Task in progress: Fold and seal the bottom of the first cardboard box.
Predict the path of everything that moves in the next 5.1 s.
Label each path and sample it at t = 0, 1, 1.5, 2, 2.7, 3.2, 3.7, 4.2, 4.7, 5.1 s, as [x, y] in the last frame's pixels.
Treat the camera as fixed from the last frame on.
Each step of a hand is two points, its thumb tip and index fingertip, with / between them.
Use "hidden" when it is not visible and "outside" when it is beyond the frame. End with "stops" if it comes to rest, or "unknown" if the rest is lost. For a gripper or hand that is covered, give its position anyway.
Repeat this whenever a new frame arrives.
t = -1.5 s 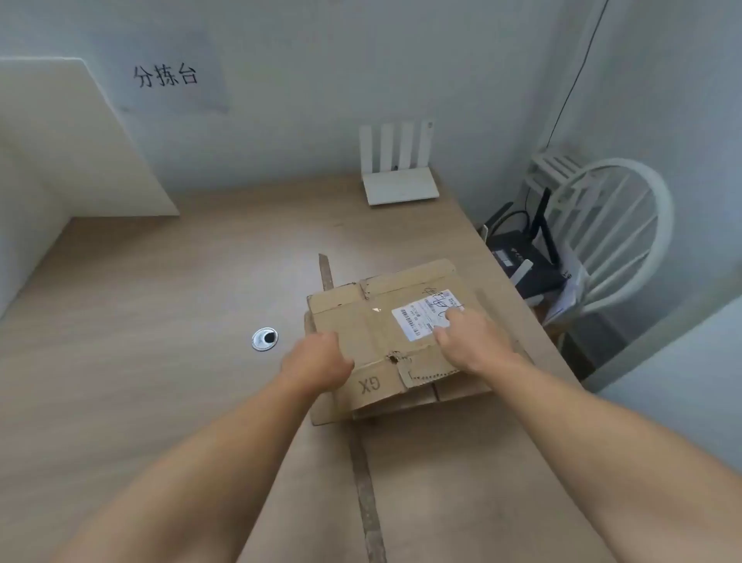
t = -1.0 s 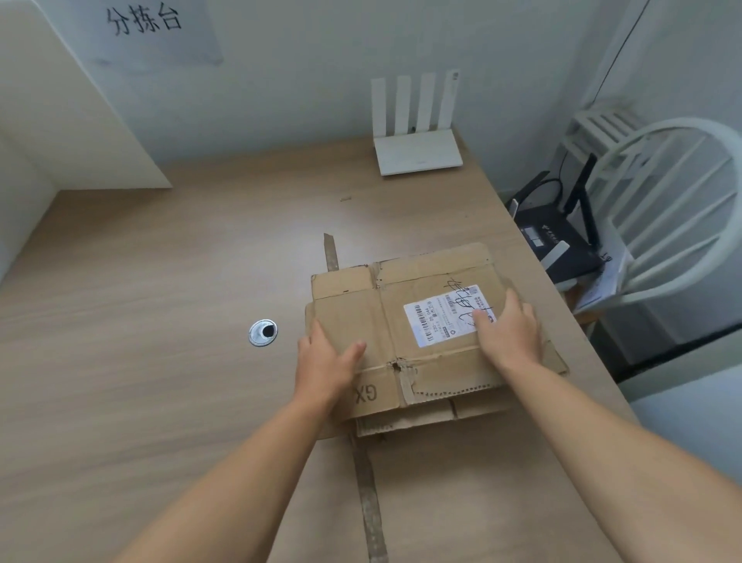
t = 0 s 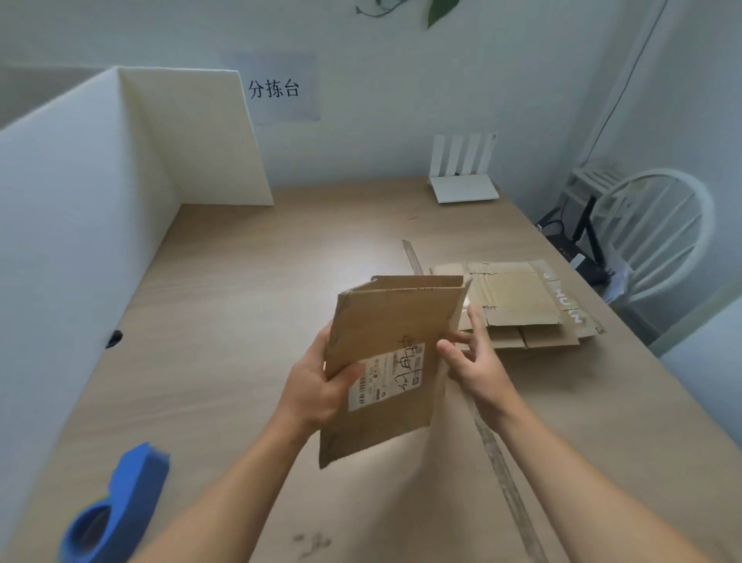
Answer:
small cardboard box with shipping label: [388, 366] [338, 419] [349, 429] [349, 437] [344, 445] [332, 442] [329, 444] [352, 438] [369, 438] [369, 438]
blue tape dispenser: [118, 511] [118, 511] [118, 511] [118, 511] [118, 511] [137, 493] [221, 429] [297, 434] [315, 439] [309, 437]
left hand: [362, 367]/[350, 328] [308, 454]/[290, 414] [314, 485]/[301, 449] [315, 431]/[289, 379] [305, 450]/[293, 429] [149, 503]/[114, 464] [209, 453]/[197, 399] [304, 454]/[326, 420] [319, 467]/[347, 411] [322, 456]/[351, 408]
right hand: [432, 343]/[465, 301] [384, 438]/[385, 395] [403, 434]/[401, 423] [396, 432]/[405, 378] [335, 447]/[335, 416] [333, 442]/[335, 411] [326, 435]/[330, 411] [348, 417]/[339, 408] [394, 402]/[393, 413] [437, 396]/[440, 407]

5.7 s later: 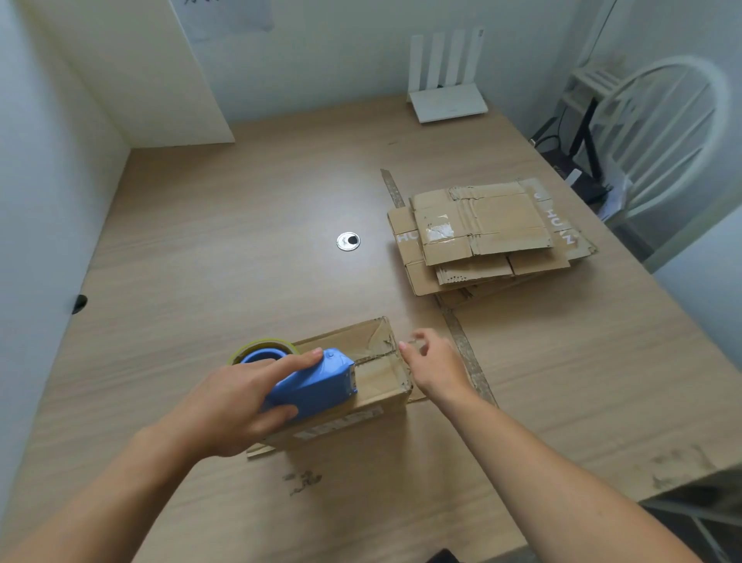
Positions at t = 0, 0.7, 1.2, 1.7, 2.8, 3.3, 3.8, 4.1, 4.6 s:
small cardboard box with shipping label: [339, 381] [323, 387] [306, 390] [295, 395] [307, 383] [306, 389] [317, 380] stops
blue tape dispenser: [299, 380] [285, 386] [141, 426] [145, 444] [180, 517] [200, 519] [207, 504] [196, 511] [210, 486]
left hand: [298, 403]/[320, 352] [282, 393]/[318, 333] [161, 414]/[212, 369] [162, 433]/[207, 404] [192, 502]/[223, 456] [220, 495]/[250, 454] [219, 495]/[245, 449] [199, 509]/[230, 457] [228, 469]/[252, 433]
right hand: [401, 342]/[408, 342] [380, 343]/[391, 348] [382, 341]/[384, 347] [373, 340]/[383, 335] [303, 408]/[297, 368] [299, 417]/[302, 369] [303, 399]/[316, 375] stops

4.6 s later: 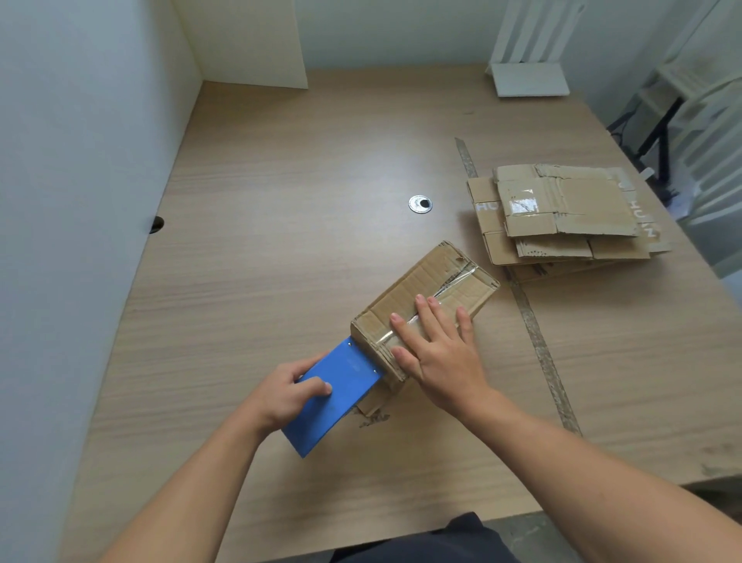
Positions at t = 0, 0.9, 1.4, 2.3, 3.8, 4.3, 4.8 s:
small cardboard box with shipping label: [420, 318] [406, 322] [418, 328] [429, 310] [445, 323] stops
blue tape dispenser: [330, 395] [310, 336] [364, 321] [356, 351] [402, 372] [360, 367] [360, 363]
left hand: [329, 387]/[350, 360] [311, 327]/[294, 289] [366, 323]/[338, 275] [354, 345]/[328, 305] [388, 389]/[420, 328] [373, 363]/[401, 332] [378, 357]/[396, 340]
right hand: [396, 338]/[398, 320] [431, 278]/[459, 239] [441, 265]/[445, 247] [436, 353]/[420, 337] [441, 335]/[450, 351] [507, 343]/[512, 361] [477, 351]/[479, 370]

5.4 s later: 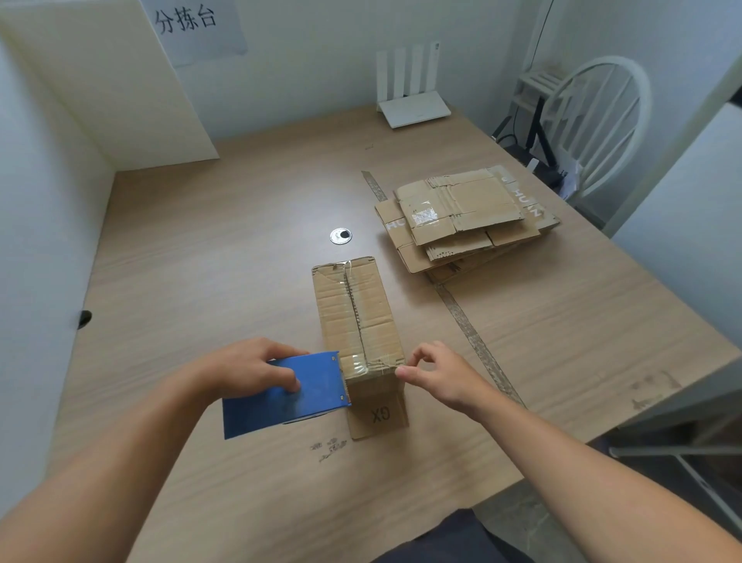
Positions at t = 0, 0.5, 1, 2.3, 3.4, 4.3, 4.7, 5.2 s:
small cardboard box with shipping label: [361, 337] [351, 328] [348, 325] [352, 323] [373, 332] [318, 339] stops
blue tape dispenser: [285, 394] [289, 390] [273, 393] [302, 366] [231, 372] [220, 386] [223, 396] [227, 395]
left hand: [298, 383]/[320, 365] [298, 382]/[321, 365] [280, 390]/[307, 356] [300, 366]/[299, 349] [227, 364]/[211, 325] [213, 399]/[208, 342] [222, 415]/[213, 351] [237, 415]/[242, 363]
right hand: [397, 369]/[410, 373] [375, 365]/[356, 345] [370, 356]/[357, 343] [367, 365]/[358, 351] [337, 349]/[323, 307] [337, 390]/[309, 354] [328, 378]/[313, 357] [293, 356]/[279, 321]

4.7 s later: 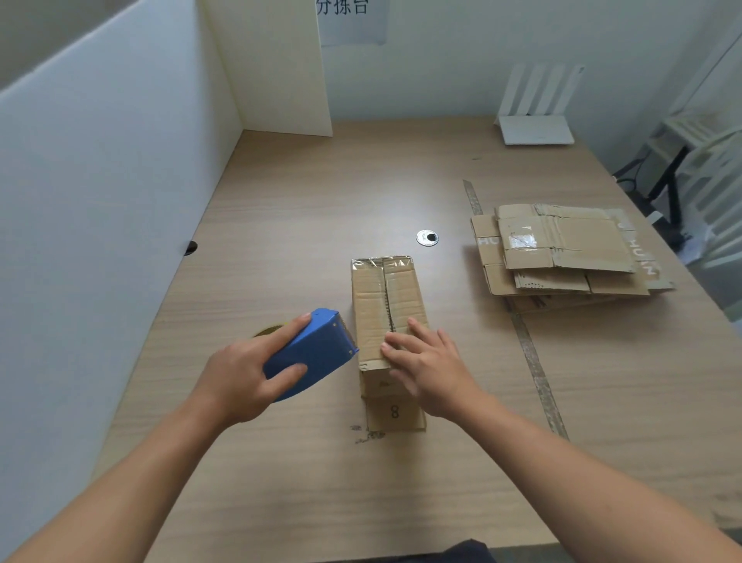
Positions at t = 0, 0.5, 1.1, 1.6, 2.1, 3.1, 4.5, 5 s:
small cardboard box with shipping label: [390, 331] [393, 330] [393, 330] [393, 330] [393, 330] [382, 317] [388, 319] [397, 329]
blue tape dispenser: [305, 353] [310, 353] [321, 367] [317, 372] [323, 367] [332, 365] [320, 368] [306, 373]
left hand: [300, 369]/[307, 309] [313, 374]/[330, 329] [310, 380]/[333, 327] [327, 365]/[354, 343] [338, 358]/[353, 349] [343, 357]/[365, 341] [327, 351]/[330, 341] [312, 371]/[304, 333]
right hand: [390, 369]/[380, 345] [371, 337]/[366, 301] [418, 337]/[419, 346] [442, 352]/[449, 373] [432, 352]/[431, 370] [399, 357]/[391, 306] [387, 352]/[385, 319] [385, 364]/[393, 325]

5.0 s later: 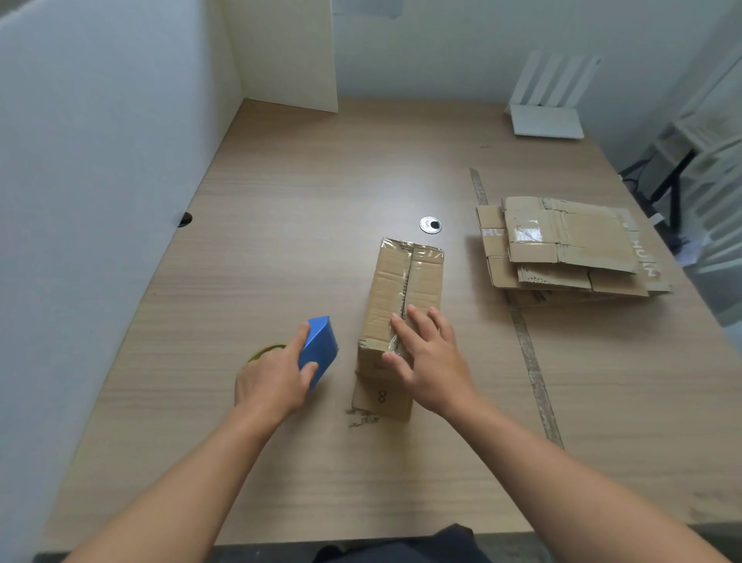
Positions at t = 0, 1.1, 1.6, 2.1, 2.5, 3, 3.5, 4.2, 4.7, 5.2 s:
small cardboard box with shipping label: [400, 316] [388, 338] [411, 333] [413, 329] [413, 330] [413, 331] [420, 323] [431, 307] [434, 292] [429, 307]
blue tape dispenser: [304, 355] [257, 368] stops
left hand: [311, 354]/[303, 315] [329, 361]/[307, 339] [383, 319]/[345, 311] [354, 314]/[348, 317] [352, 311]/[335, 283] [343, 301]/[346, 300] [363, 330]/[343, 304] [366, 314]/[355, 288] [369, 306]/[360, 285] [378, 319]/[355, 295]
right hand: [386, 350]/[395, 312] [418, 304]/[432, 278] [439, 320]/[464, 303] [451, 309]/[464, 314] [457, 299]/[454, 279] [454, 292]/[451, 287] [474, 327]/[476, 304] [500, 280]/[476, 290] [486, 292]/[486, 282] [483, 298]/[483, 282]

